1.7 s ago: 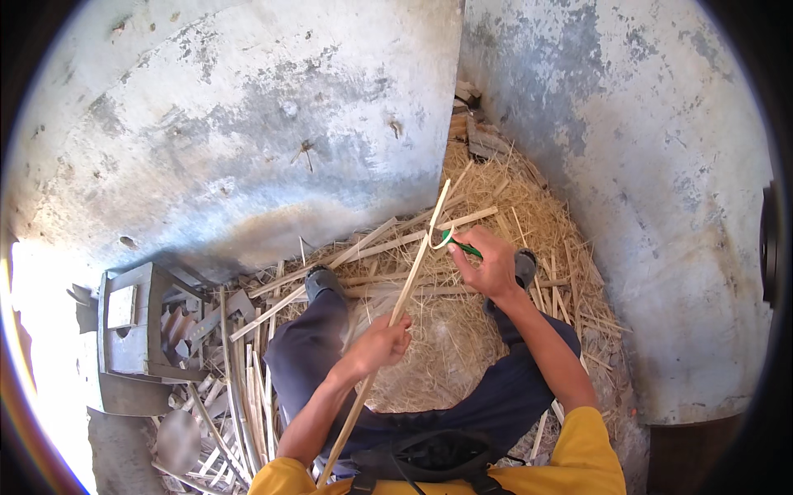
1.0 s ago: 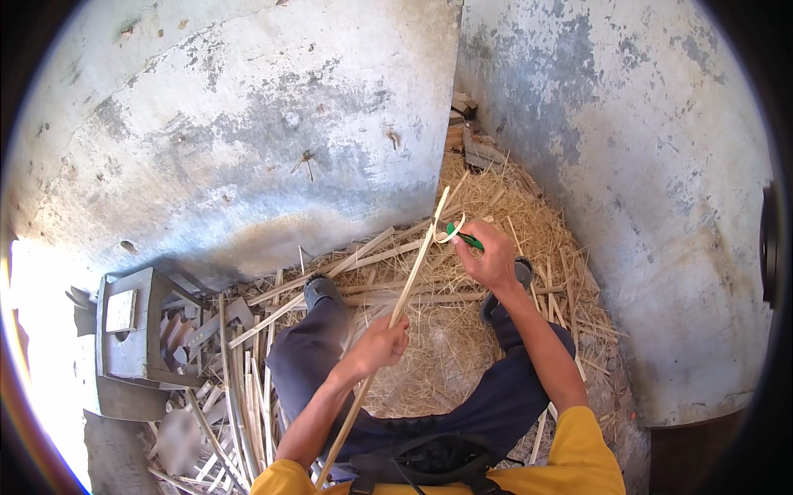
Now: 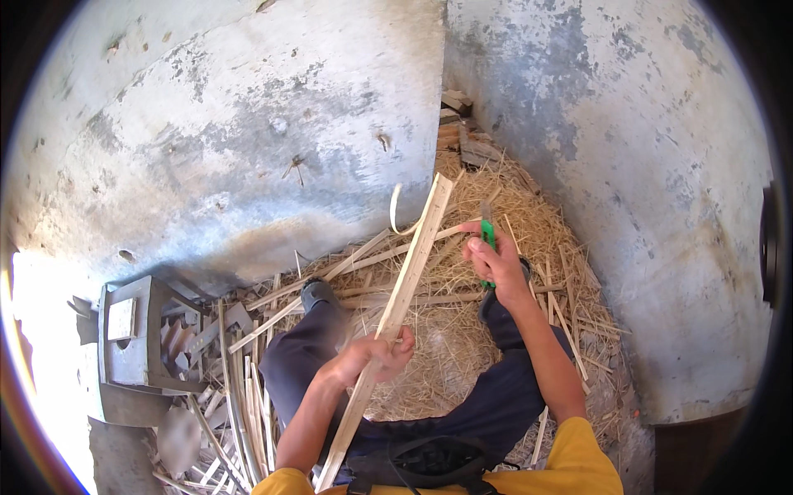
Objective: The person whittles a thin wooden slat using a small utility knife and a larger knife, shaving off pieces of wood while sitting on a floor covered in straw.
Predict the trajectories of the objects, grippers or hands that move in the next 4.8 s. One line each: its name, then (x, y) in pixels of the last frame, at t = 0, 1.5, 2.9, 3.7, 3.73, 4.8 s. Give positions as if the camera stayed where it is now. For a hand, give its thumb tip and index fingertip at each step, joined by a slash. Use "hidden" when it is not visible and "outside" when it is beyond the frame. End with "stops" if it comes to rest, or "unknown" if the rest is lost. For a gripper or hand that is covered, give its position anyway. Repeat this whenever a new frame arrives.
thin wooden slat: (388, 330) (396, 345) (388, 357) (396, 352) (396, 353) (387, 353)
green utility knife: (488, 241) (463, 248) (448, 268) (469, 263) (463, 269) (435, 283)
left hand: (393, 361)/(398, 349) (409, 254)/(418, 240) (349, 275)/(351, 236) (406, 300)/(424, 321) (406, 301)/(423, 323) (400, 306)/(407, 327)
right hand: (470, 240)/(463, 236) (431, 259)/(430, 253) (420, 282)/(419, 274) (465, 269)/(466, 254) (461, 274)/(462, 258) (436, 291)/(434, 274)

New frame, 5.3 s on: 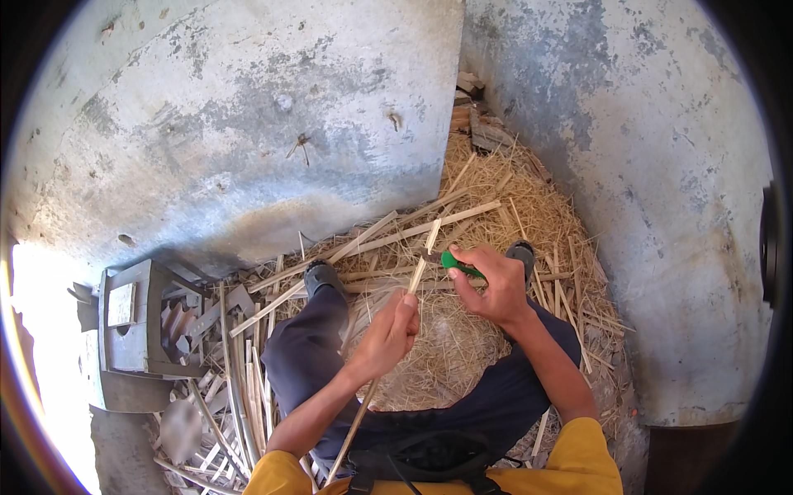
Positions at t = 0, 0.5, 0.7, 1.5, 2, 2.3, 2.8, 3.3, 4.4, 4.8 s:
green utility knife: (455, 264) (465, 244) (466, 243) (484, 240) (441, 280) (441, 279) (445, 269) (457, 247) (507, 225) (459, 255)
left hand: (409, 294)/(412, 320) (405, 292)/(406, 319) (407, 292)/(405, 315) (407, 301)/(406, 322) (401, 298)/(410, 326) (402, 298)/(412, 326) (403, 298)/(416, 327) (400, 293)/(409, 324) (399, 299)/(389, 302) (409, 305)/(402, 314)
right hand: (453, 270)/(453, 250) (461, 250)/(462, 233) (461, 248)/(464, 233) (477, 241)/(480, 229) (435, 287)/(441, 271) (436, 288)/(442, 272) (442, 278)/(446, 263) (453, 253)/(458, 236) (492, 236)/(491, 221) (449, 264)/(457, 250)

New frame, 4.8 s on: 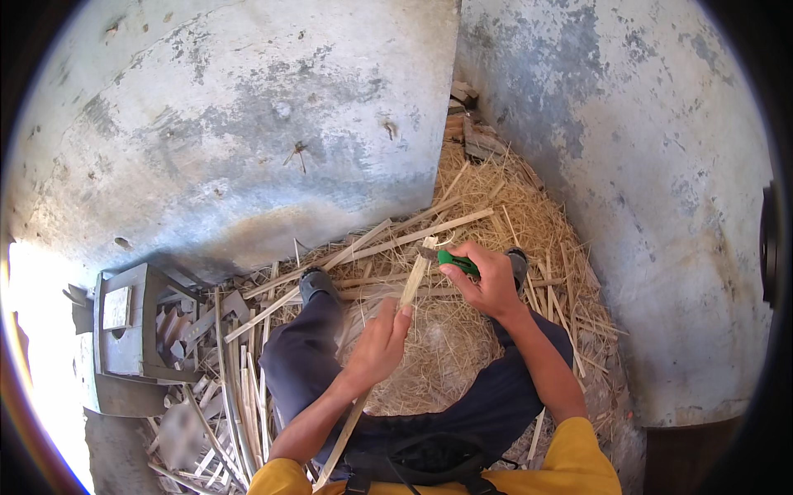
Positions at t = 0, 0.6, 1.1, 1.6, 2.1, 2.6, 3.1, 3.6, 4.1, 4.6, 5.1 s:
thin wooden slat: (380, 353) (379, 355) (375, 353) (369, 354) (378, 360) (380, 361) (377, 364) (362, 375) (351, 374) (347, 339) (363, 339)
green utility knife: (452, 260) (454, 256) (456, 251) (452, 249) (504, 217) (473, 247) (468, 255) (466, 269) (514, 245) (507, 371) hidden
pink-handled knife: hidden hidden hidden hidden hidden hidden hidden hidden hidden (508, 406) (501, 390)
left hand: (404, 309)/(397, 319) (404, 305)/(400, 327) (400, 303)/(401, 326) (400, 308)/(389, 309) (403, 326)/(388, 322) (411, 330)/(391, 320) (404, 363)/(379, 328) (375, 379)/(368, 346) (361, 376)/(358, 338) (347, 362)/(343, 324) (360, 354)/(357, 350)
right hand: (442, 269)/(451, 256) (444, 263)/(452, 249) (444, 258)/(453, 245) (441, 253)/(450, 243) (498, 218)/(494, 218) (446, 268)/(445, 254) (448, 266)/(449, 257) (449, 285)/(452, 274) (496, 264)/(492, 235) (509, 374)/(514, 369) (501, 389)/(507, 389)

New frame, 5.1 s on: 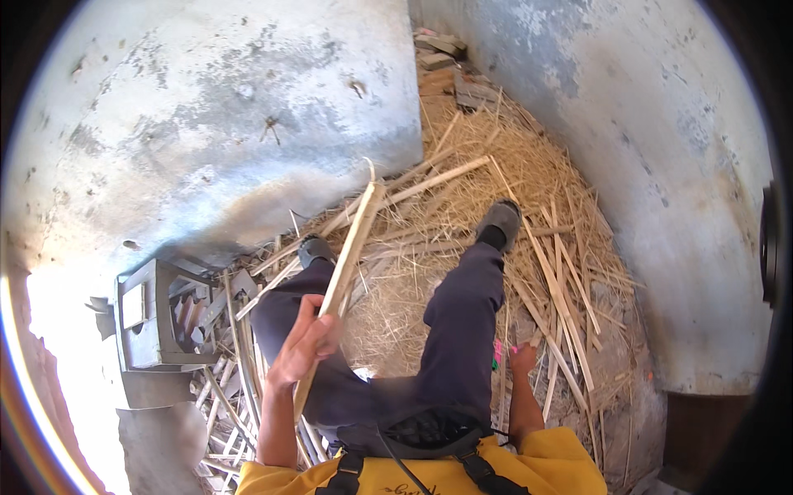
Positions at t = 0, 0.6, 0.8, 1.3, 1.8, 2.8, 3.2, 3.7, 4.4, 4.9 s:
thin wooden slat: (332, 298) (349, 306) (355, 292) (359, 288) (356, 301) (353, 329) (352, 340) (361, 338) (371, 306) (370, 310)
pink-handled knife: (513, 348) (559, 272) (527, 233) (366, 292) (369, 292) (403, 246) (440, 224) (425, 228) (381, 319) (398, 288)
left hand: (327, 313)/(330, 311) (348, 340)/(343, 329) (346, 324)/(346, 323) (352, 323)/(352, 327) (356, 318)/(353, 325) (353, 345)/(343, 351) (355, 353)/(346, 356) (358, 348)/(360, 326) (371, 342)/(351, 329) (370, 341)/(352, 330)
right hand: (513, 347)/(520, 346) (561, 269)/(560, 264) (520, 253)/(526, 239) (385, 309)/(381, 294) (380, 301)/(380, 295) (417, 254)/(420, 246) (442, 224)/(451, 220) (429, 238)/(437, 231) (386, 328)/(394, 324) (404, 294)/(412, 297)

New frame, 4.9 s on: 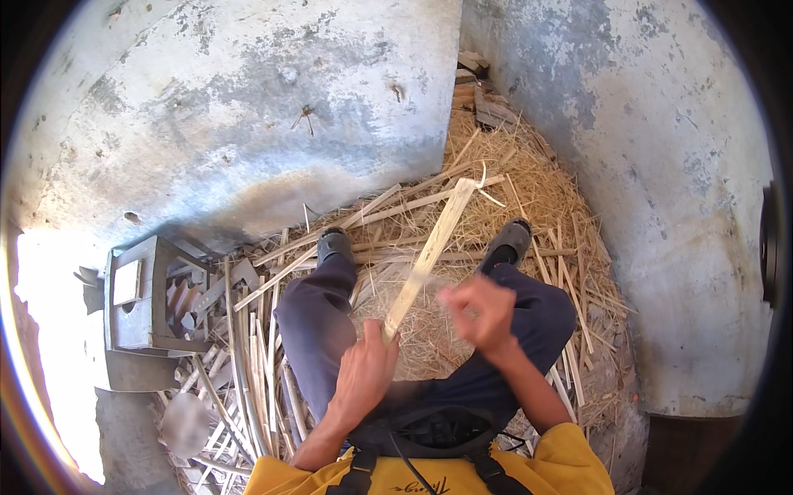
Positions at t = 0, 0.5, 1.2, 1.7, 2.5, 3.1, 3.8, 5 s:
thin wooden slat: (399, 309) (398, 320) (426, 361) (404, 314) (405, 321) (407, 321) (403, 319) (389, 318)
pink-handled knife: (440, 288) (463, 257) (528, 191) (449, 278) (470, 251) (450, 285) (448, 262) (493, 234)
left hand: (396, 341)/(378, 329) (394, 354)/(382, 343) (402, 382)/(395, 376) (391, 358)/(394, 362) (394, 360)/(391, 379) (394, 354)/(390, 380) (390, 355)/(387, 376) (380, 361)/(363, 379)
right hand: (441, 295)/(449, 298) (464, 268)/(468, 270) (526, 198)/(529, 208) (451, 286)/(460, 287) (475, 261)/(478, 263) (453, 280)/(459, 282) (451, 266)/(457, 264) (487, 241)/(496, 250)

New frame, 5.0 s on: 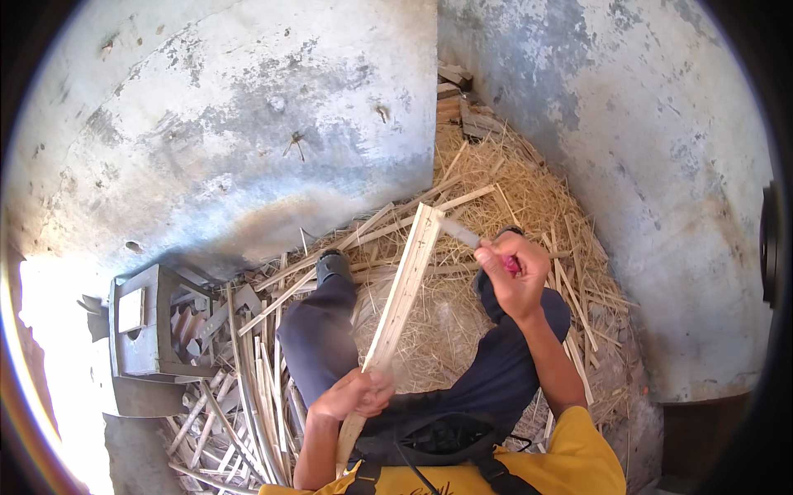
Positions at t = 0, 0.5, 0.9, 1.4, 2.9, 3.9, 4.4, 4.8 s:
thin wooden slat: (388, 332) (388, 319) (381, 310) (382, 308) (380, 320) (385, 323) (380, 347) (371, 324)
pink-handled knife: (480, 244) (431, 321) (431, 329) (427, 329) (443, 276) (444, 253) (537, 171) (461, 250)
left hand: (382, 373)/(367, 392) (375, 362)/(379, 389) (373, 346)/(391, 343) (376, 344)/(386, 331) (374, 360)/(386, 342) (378, 365)/(390, 346) (366, 384)/(373, 385) (369, 353)/(374, 355)
right hand: (475, 251)/(484, 259) (430, 326)/(437, 323) (429, 338)/(437, 333) (426, 337)/(434, 334) (445, 280)/(452, 278) (443, 260)/(452, 260) (534, 174)/(535, 184) (460, 260)/(466, 262)

